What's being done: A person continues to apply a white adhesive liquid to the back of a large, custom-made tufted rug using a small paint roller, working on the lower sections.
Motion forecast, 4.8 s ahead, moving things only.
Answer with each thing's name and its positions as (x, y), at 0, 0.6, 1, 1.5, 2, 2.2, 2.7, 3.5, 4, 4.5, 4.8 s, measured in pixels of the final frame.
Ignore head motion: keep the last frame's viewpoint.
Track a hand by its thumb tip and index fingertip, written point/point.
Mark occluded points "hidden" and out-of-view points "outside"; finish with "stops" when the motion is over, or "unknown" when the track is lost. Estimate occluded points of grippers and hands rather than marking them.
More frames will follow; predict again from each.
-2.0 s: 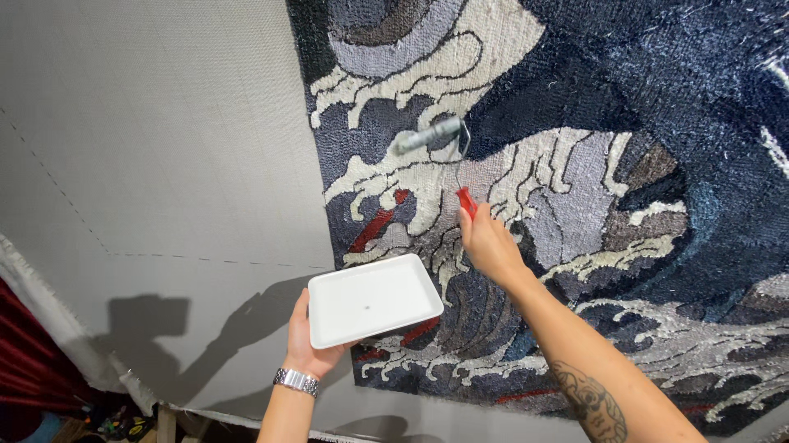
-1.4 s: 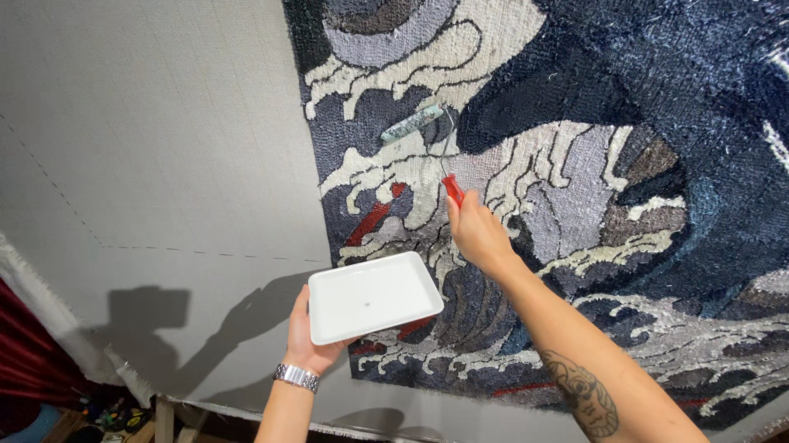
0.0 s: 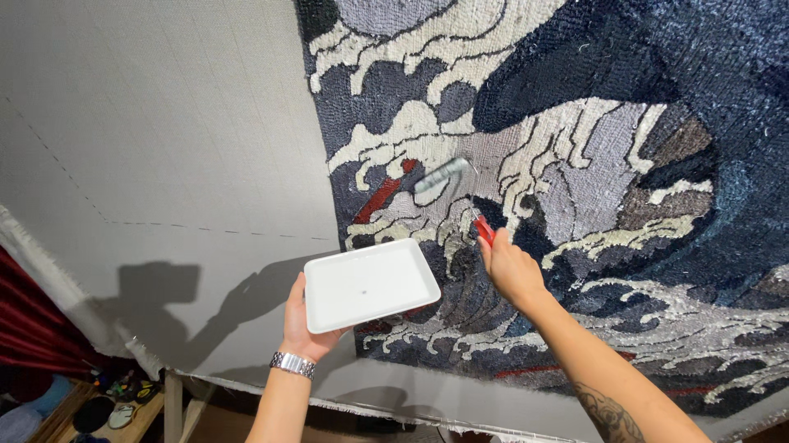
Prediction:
white rectangular plastic tray: (371, 285) (367, 287) (363, 293) (353, 293) (351, 295) (344, 295) (338, 300) stops
small paint roller with red handle: (470, 198) (458, 209) (430, 182) (445, 213) (402, 173) (417, 195) (396, 176) (401, 197) (394, 194) (420, 231) (392, 212)
left hand: (303, 271)/(340, 272) (300, 274)/(336, 275) (297, 281)/(333, 283) (285, 281)/(321, 282) (279, 285)/(316, 284) (275, 283)/(312, 283) (269, 292)/(307, 284) (266, 290)/(304, 289) stops
right hand: (479, 243)/(496, 251) (470, 254)/(486, 261) (442, 226)/(461, 232) (454, 258)/(471, 265) (411, 220)/(431, 225) (423, 243)/(442, 248) (407, 221)/(423, 231) (407, 246)/(424, 249) (403, 240)/(421, 243) (432, 272)/(451, 273) (410, 253)/(427, 253)

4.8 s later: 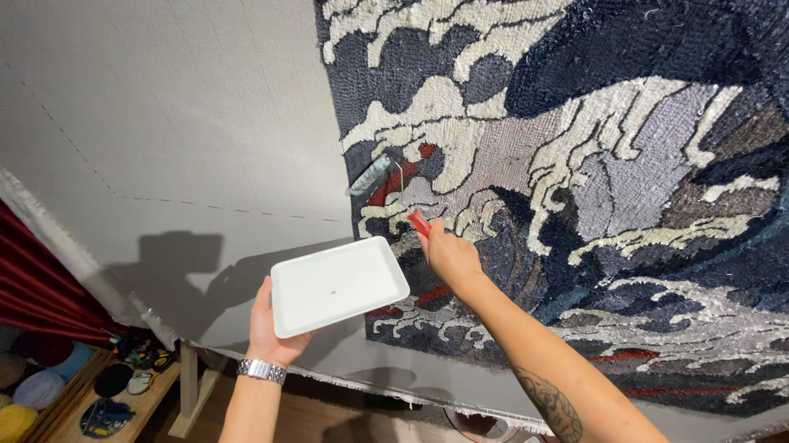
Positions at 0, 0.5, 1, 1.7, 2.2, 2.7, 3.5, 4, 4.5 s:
white rectangular plastic tray: (339, 287) (358, 296) (373, 305) (395, 312) (448, 321) (452, 318) (455, 314) (462, 307) (466, 293)
small paint roller with red handle: (402, 194) (476, 245) (475, 295) (518, 271) (491, 311) (499, 311) (508, 306) (521, 290) (526, 262)
left hand: (269, 276)/(305, 276) (291, 284)/(328, 276) (307, 288)/(343, 283) (331, 289)/(368, 282) (377, 294)/(419, 290) (380, 290)/(422, 286) (384, 284)/(425, 284) (389, 278)/(429, 280) (392, 265)/(434, 269)
right hand: (419, 238)/(437, 239) (498, 282)/(518, 283) (500, 320)/(522, 320) (560, 302)/(589, 316) (531, 321)/(556, 338) (554, 318)/(573, 343) (571, 322)/(577, 351) (585, 305)/(605, 351) (603, 316)/(588, 279)

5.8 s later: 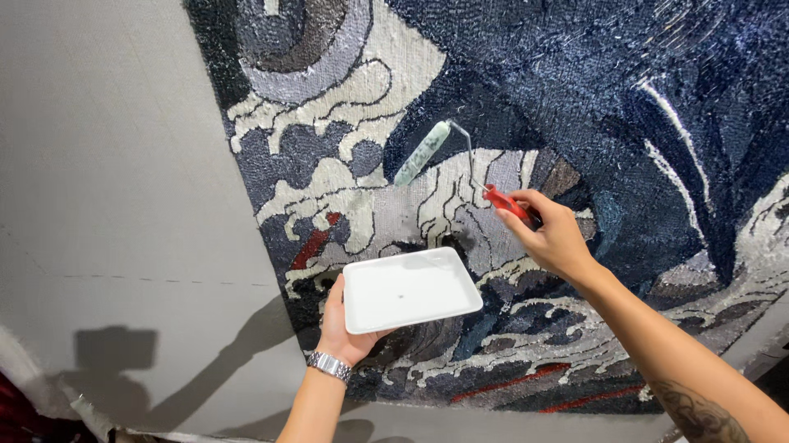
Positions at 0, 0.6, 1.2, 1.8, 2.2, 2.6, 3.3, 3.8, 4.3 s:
white rectangular plastic tray: (411, 290) (407, 295) (405, 301) (407, 306) (411, 309) (407, 312) (385, 326) (370, 324) (367, 324)
small paint roller with red handle: (470, 172) (483, 178) (475, 198) (488, 209) (505, 224) (479, 209) (466, 261) (451, 235) (448, 228)
left hand: (344, 273)/(382, 273) (345, 277)/(380, 275) (341, 284)/(378, 281) (342, 288)/(379, 286) (346, 292)/(384, 289) (342, 293)/(378, 290) (319, 310)/(354, 311) (306, 310)/(340, 304) (300, 312)/(336, 306)
right hand: (501, 216)/(503, 200) (508, 216)/(511, 207) (502, 235)/(501, 228) (516, 246)/(514, 241) (532, 261)/(533, 254) (502, 245)/(505, 249) (471, 306)/(472, 301) (450, 280)/(447, 281) (443, 269)/(444, 289)

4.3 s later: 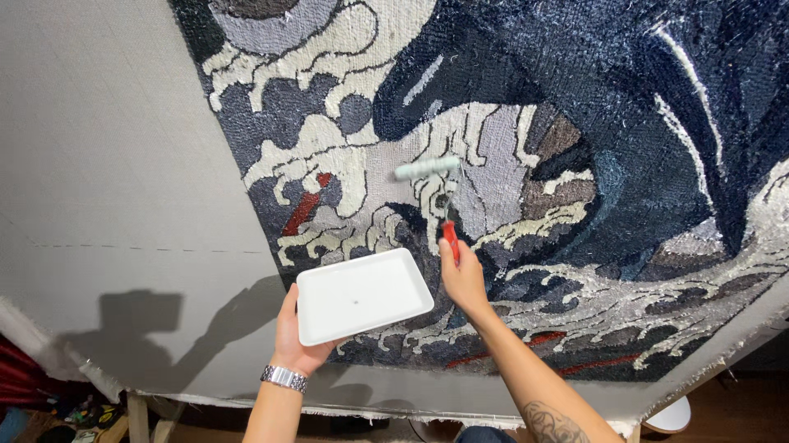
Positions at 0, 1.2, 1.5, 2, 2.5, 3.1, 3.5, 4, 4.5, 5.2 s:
white rectangular plastic tray: (364, 297) (366, 300) (378, 301) (384, 306) (386, 318) (391, 320) (376, 318) (369, 316) (398, 317) (393, 313)
small paint roller with red handle: (448, 199) (470, 220) (427, 181) (485, 191) (392, 175) (474, 184) (380, 168) (446, 175) (457, 179) (472, 179)
left hand: (296, 284)/(333, 278) (301, 287)/(336, 282) (312, 288)/(348, 282) (317, 288)/(354, 288) (318, 302)/(358, 295) (324, 304)/(364, 299) (309, 303)/(348, 295) (301, 301)/(341, 292) (332, 294)/(368, 294) (324, 295)/(366, 288)
right hand: (442, 242)/(442, 262) (485, 261)/(501, 270) (446, 218)/(465, 225) (521, 224)/(544, 224) (421, 198)/(446, 196) (506, 207)/(536, 208) (408, 192)/(435, 185) (479, 196)/(505, 191) (492, 203)/(517, 198) (503, 203)/(530, 195)

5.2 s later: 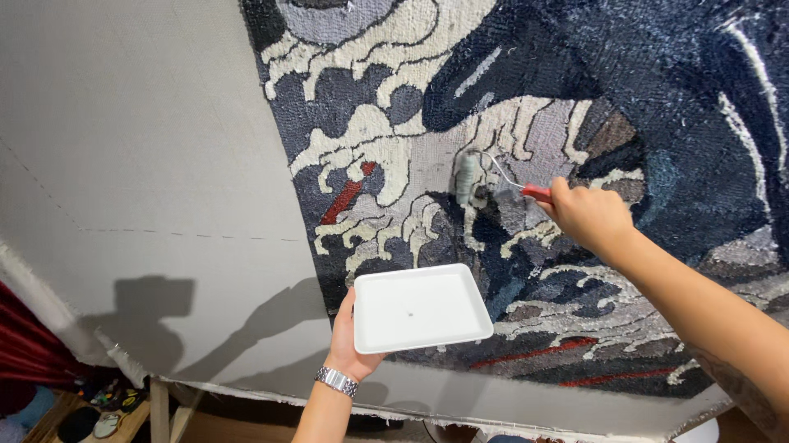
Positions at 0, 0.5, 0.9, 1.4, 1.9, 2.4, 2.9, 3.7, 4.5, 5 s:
white rectangular plastic tray: (422, 309) (430, 305) (427, 305) (431, 304) (432, 305) (435, 307) (449, 301) (441, 291) stops
small paint roller with red handle: (505, 178) (564, 223) (504, 120) (558, 136) (459, 100) (599, 148) (569, 110) (529, 63) (520, 71) (518, 90)
left hand: (354, 287)/(395, 283) (367, 281)/(403, 278) (364, 284)/(399, 280) (367, 280)/(403, 276) (368, 283)/(403, 281) (373, 281)/(409, 280) (385, 275)/(421, 273) (377, 266)/(413, 265) (374, 268)/(409, 265) (373, 271)/(409, 271)
right hand: (538, 203)/(566, 197) (570, 266)/(583, 279) (504, 165)/(518, 181) (591, 172)/(621, 170) (487, 132)/(515, 125) (626, 185)/(658, 196) (568, 157)/(577, 180) (525, 115)/(535, 134) (518, 121)/(530, 139) (512, 140)/(520, 162)

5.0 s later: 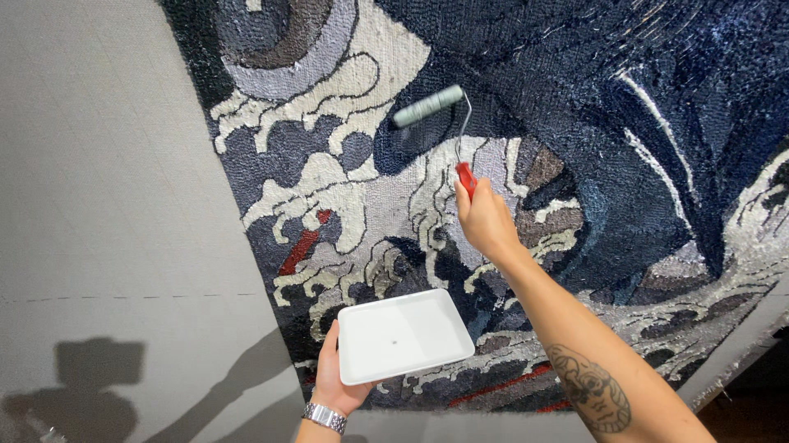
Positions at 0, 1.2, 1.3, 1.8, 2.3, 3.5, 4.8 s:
white rectangular plastic tray: (404, 336) (395, 336) (394, 336) (397, 333) (404, 312) (277, 308) (342, 303)
small paint roller with red handle: (460, 138) (452, 141) (450, 136) (462, 134) (498, 140) (484, 142) (481, 179)
left hand: (338, 319)/(375, 315) (328, 322)/(365, 316) (330, 322)/(364, 315) (330, 318)/(368, 312) (337, 293)/(375, 287) (201, 304)/(244, 289) (274, 290)/(310, 286)
right hand: (460, 183)/(469, 201) (458, 184)/(470, 198) (460, 180)/(471, 194) (491, 166)/(516, 166) (532, 171)/(562, 168) (510, 182)/(538, 180) (508, 212)/(533, 209)

